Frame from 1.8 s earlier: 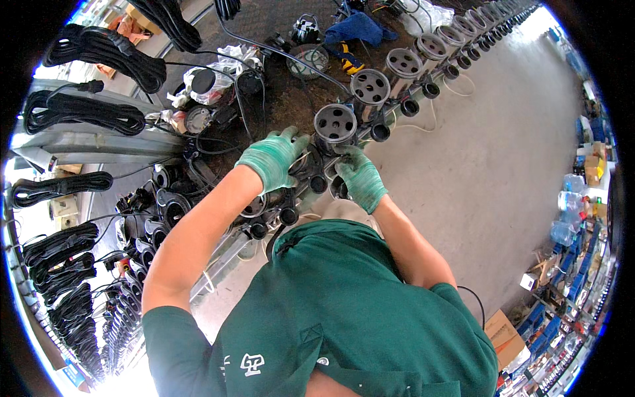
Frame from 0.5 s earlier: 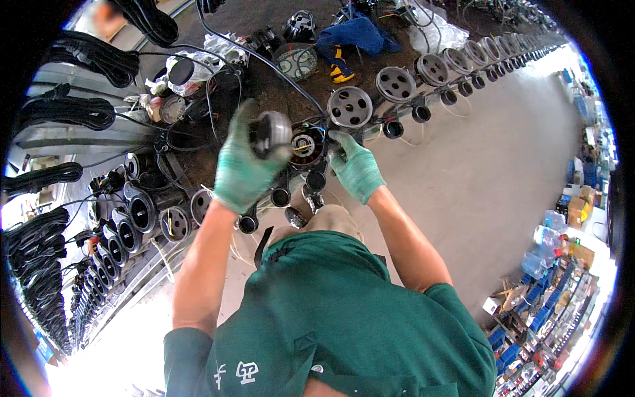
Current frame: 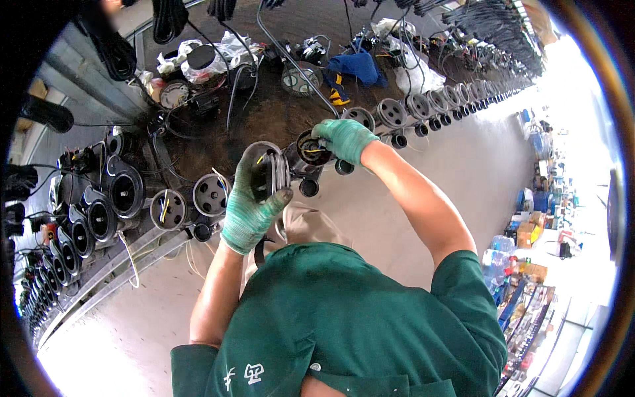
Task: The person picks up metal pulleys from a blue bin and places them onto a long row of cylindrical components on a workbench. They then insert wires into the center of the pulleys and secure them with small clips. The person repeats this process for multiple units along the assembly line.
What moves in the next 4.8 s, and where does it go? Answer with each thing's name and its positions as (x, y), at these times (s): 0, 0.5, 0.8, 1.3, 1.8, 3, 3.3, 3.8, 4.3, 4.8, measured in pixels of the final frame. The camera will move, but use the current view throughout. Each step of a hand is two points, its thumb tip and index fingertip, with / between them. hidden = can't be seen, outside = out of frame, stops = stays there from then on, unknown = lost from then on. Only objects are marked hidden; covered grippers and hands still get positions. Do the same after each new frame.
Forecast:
round gray metal pulley with holes: (268, 171) (282, 159) (283, 177) (286, 177) (299, 163) (308, 147) (309, 146) (311, 146) (315, 141) (323, 141)
left hand: (289, 192)/(258, 146) (264, 155)/(268, 144) (266, 175)/(270, 164) (279, 181)/(263, 164) (310, 170)/(268, 148) (321, 150)/(275, 139) (322, 151)/(275, 137) (326, 152)/(278, 131) (327, 147)/(285, 131) (331, 157)/(296, 126)
right hand: (327, 142)/(316, 133) (314, 141)/(307, 138) (309, 147)/(293, 153) (299, 156)/(288, 158) (294, 151)/(284, 152) (322, 137)/(313, 139) (322, 138)/(313, 138) (317, 135)/(302, 134) (332, 113)/(316, 103) (368, 123)/(352, 110)

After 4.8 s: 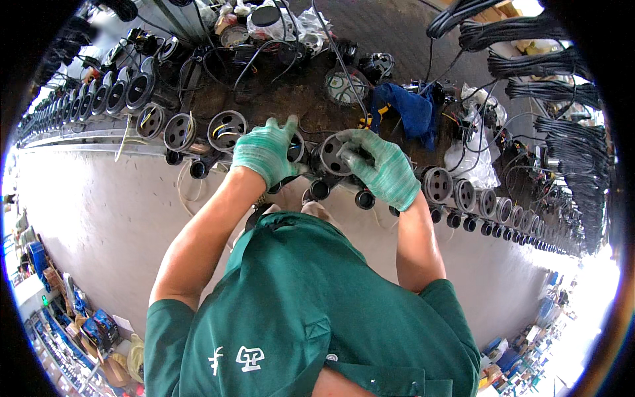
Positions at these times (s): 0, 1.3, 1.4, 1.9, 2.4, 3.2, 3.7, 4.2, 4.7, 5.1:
round gray metal pulley with holes: (338, 155) (316, 117) (314, 122) (325, 125) (340, 150) (341, 150) (344, 161) (343, 160) (345, 163) (339, 157)
left hand: (300, 169)/(290, 121) (318, 127)/(303, 87) (313, 129)/(303, 93) (324, 108)/(337, 101) (350, 140)/(351, 122) (333, 172)/(358, 128) (320, 173)/(371, 147) (318, 158)/(362, 162) (324, 172)/(363, 149) (323, 168)/(359, 138)
right hand: (349, 159)/(342, 136) (353, 180)/(360, 168) (344, 170)/(354, 162) (342, 168)/(345, 162) (338, 168)/(342, 158) (339, 162)/(343, 159) (338, 174)/(344, 163) (358, 203)/(368, 187) (352, 211)/(362, 195) (341, 179)/(349, 162)

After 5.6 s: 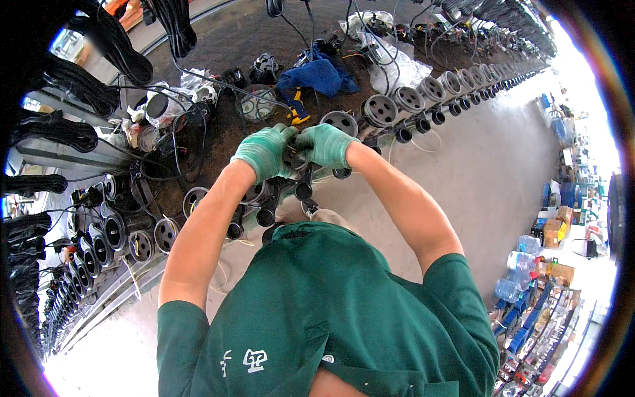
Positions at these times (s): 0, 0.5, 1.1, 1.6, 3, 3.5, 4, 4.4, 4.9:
round gray metal pulley with holes: (339, 125) (339, 125) (342, 128) (306, 104) (346, 130) (347, 128) (345, 130) (333, 137) (336, 133)
left hand: (290, 175)/(294, 132) (291, 175)/(307, 141) (339, 156)/(335, 106) (313, 112)/(284, 93) (348, 156)/(346, 104) (345, 153)/(348, 102) (345, 154)/(352, 104) (314, 119)/(323, 108) (318, 128)/(327, 115)
right hand: (300, 159)/(293, 150) (327, 173)/(323, 158) (359, 161)/(356, 151) (347, 147)/(345, 132) (340, 144)/(336, 133) (342, 147)/(335, 137) (348, 137)/(348, 124) (342, 146)/(340, 133) (343, 144)/(341, 129)

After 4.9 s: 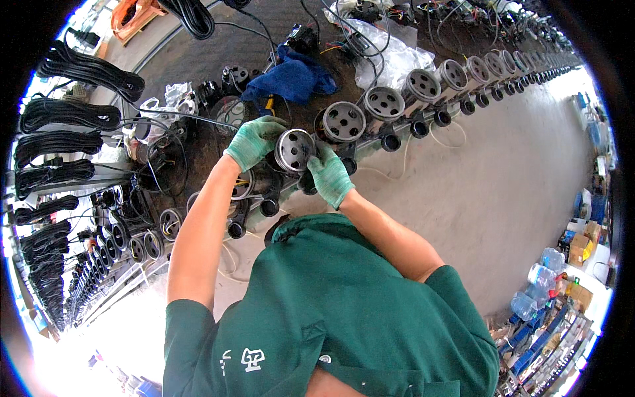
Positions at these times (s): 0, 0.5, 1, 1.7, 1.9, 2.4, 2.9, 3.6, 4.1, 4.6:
round gray metal pulley with holes: (295, 150) (291, 150) (286, 153) (289, 150) (294, 153) (287, 153) (280, 153) stops
round gray metal pulley with holes: (343, 121) (343, 121) (343, 121) (343, 121) (343, 121) (343, 121) (304, 100) (281, 129) (309, 138) (324, 138)
left hand: (279, 144)/(288, 128) (274, 146)/(286, 132) (280, 143)/(286, 128) (293, 149)/(296, 121) (304, 169)/(300, 129) (327, 162)/(320, 101) (317, 107)/(288, 83) (259, 124)/(267, 108) (287, 137)/(294, 125) (323, 135)/(296, 129)
right hand: (309, 160)/(310, 140) (305, 157)/(308, 140) (304, 153)/(309, 135) (306, 163)/(310, 145) (337, 166)/(337, 153) (366, 157)/(363, 145) (365, 157)/(361, 143) (348, 118)/(333, 119) (335, 117)/(332, 114) (329, 120)/(325, 118)

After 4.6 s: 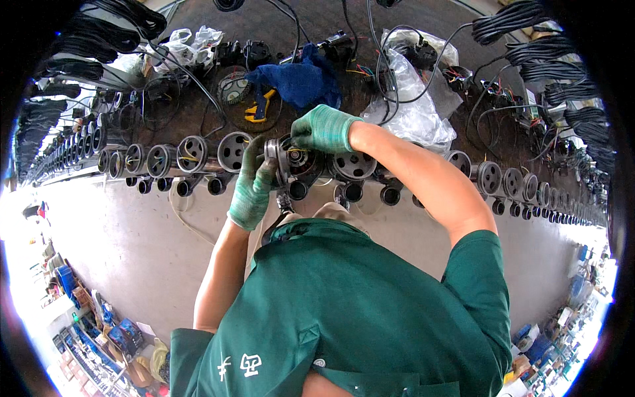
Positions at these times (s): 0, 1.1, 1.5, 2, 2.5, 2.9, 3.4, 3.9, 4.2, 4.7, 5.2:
round gray metal pulley with holes: (275, 161) (303, 146) (313, 145) (305, 143) (302, 142) (296, 150) (295, 153) (300, 158) stops
round gray metal pulley with holes: (354, 162) (354, 162) (354, 162) (354, 162) (354, 162) (355, 161) (357, 160) (358, 159) (360, 159) (328, 134) (327, 138)
left hand: (270, 159)/(262, 137) (317, 165)/(285, 115) (288, 154)/(295, 138) (279, 154)/(283, 141) (281, 155)/(285, 141) (265, 153)/(267, 127) (303, 179)/(289, 129) (349, 181)/(361, 127) (352, 176)/(363, 126) (320, 135)/(307, 97) (317, 138)/(309, 106)
right hand: (297, 144)/(299, 138) (315, 139)/(318, 130) (325, 130)/(323, 124) (322, 129)/(318, 124) (320, 130)/(321, 123) (320, 139)/(322, 132) (313, 132)/(322, 126) (385, 178)/(387, 169) (383, 182)/(383, 172) (363, 151)/(351, 138) (351, 147)/(343, 143)

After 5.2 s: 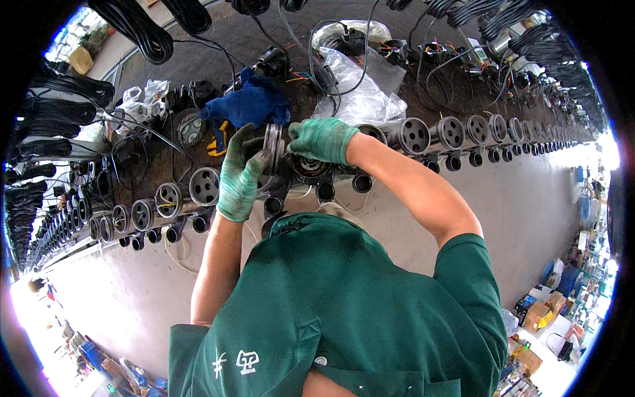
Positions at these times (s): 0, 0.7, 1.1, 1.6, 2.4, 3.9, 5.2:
round gray metal pulley with holes: (273, 149) (271, 142) (272, 143) (273, 142) (289, 148) (322, 156) (327, 154)
round gray metal pulley with holes: (371, 136) (371, 136) (371, 136) (371, 136) (371, 136) (371, 136) (340, 110)
left hand: (265, 152)/(254, 126) (262, 143)/(254, 120) (262, 143)/(252, 120) (264, 141)/(253, 119) (280, 149)/(273, 123) (319, 180)/(319, 137) (342, 113)/(318, 85)
right hand: (306, 151)/(298, 149) (305, 149)/(295, 145) (319, 148)/(313, 142) (329, 148)/(307, 148) (318, 141)/(312, 136) (355, 122)/(346, 102) (394, 163)/(392, 152)

